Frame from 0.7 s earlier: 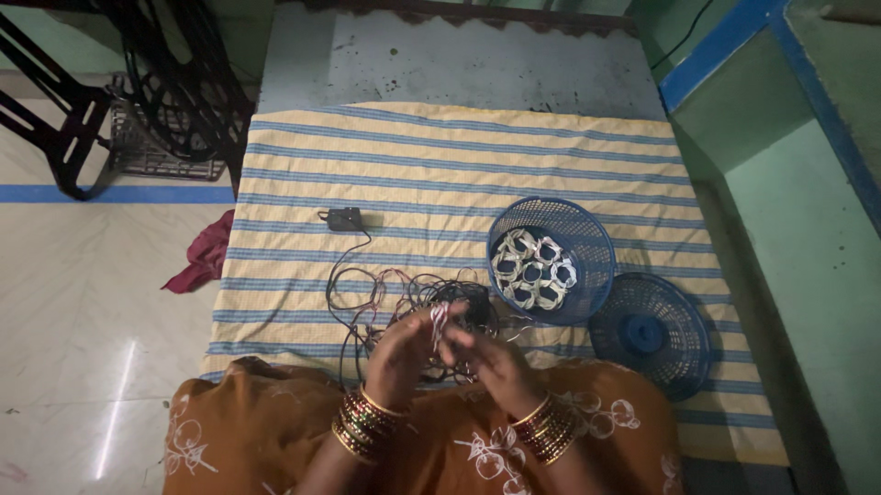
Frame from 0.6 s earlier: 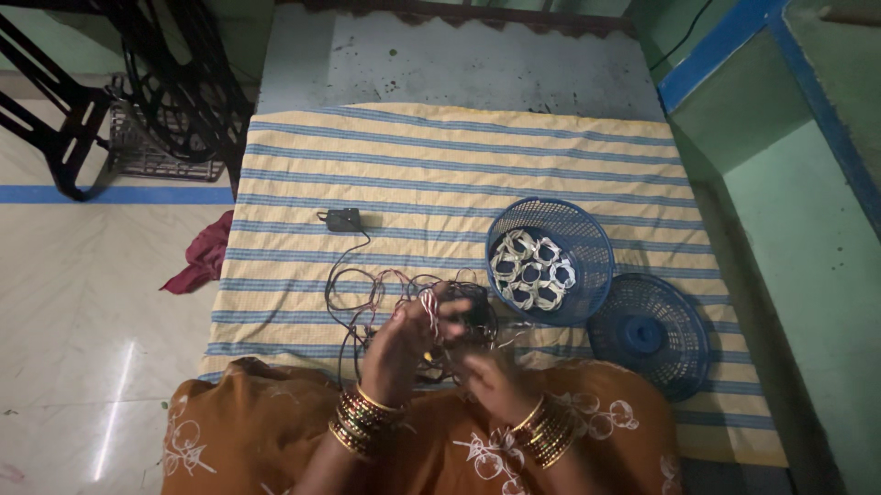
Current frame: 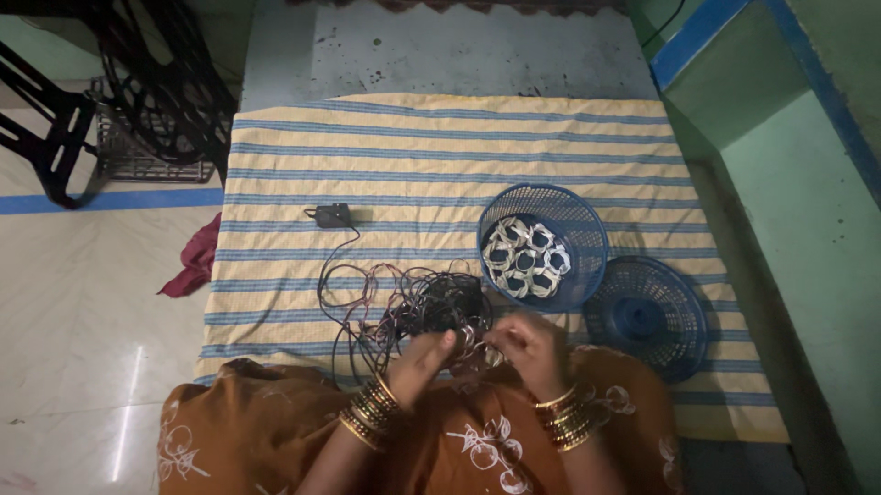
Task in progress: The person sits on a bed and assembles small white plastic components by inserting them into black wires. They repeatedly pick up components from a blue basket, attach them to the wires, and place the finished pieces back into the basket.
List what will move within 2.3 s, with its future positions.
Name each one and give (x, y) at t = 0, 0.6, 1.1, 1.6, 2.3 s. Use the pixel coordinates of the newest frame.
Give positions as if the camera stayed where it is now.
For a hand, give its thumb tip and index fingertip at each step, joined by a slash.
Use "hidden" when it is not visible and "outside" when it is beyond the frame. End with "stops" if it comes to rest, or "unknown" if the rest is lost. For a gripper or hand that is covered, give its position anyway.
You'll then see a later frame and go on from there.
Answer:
red and white twisted wire: (468, 341) (420, 301) (409, 295) (379, 270) (434, 315)
left hand: (452, 328)/(460, 361) (420, 318)/(432, 280) (406, 302)/(409, 262) (344, 285)/(366, 262) (429, 322)/(441, 326)
right hand: (486, 331)/(495, 331) (446, 353)/(437, 342) (445, 375)/(455, 378) (543, 306)/(534, 318) (492, 317)/(497, 290)

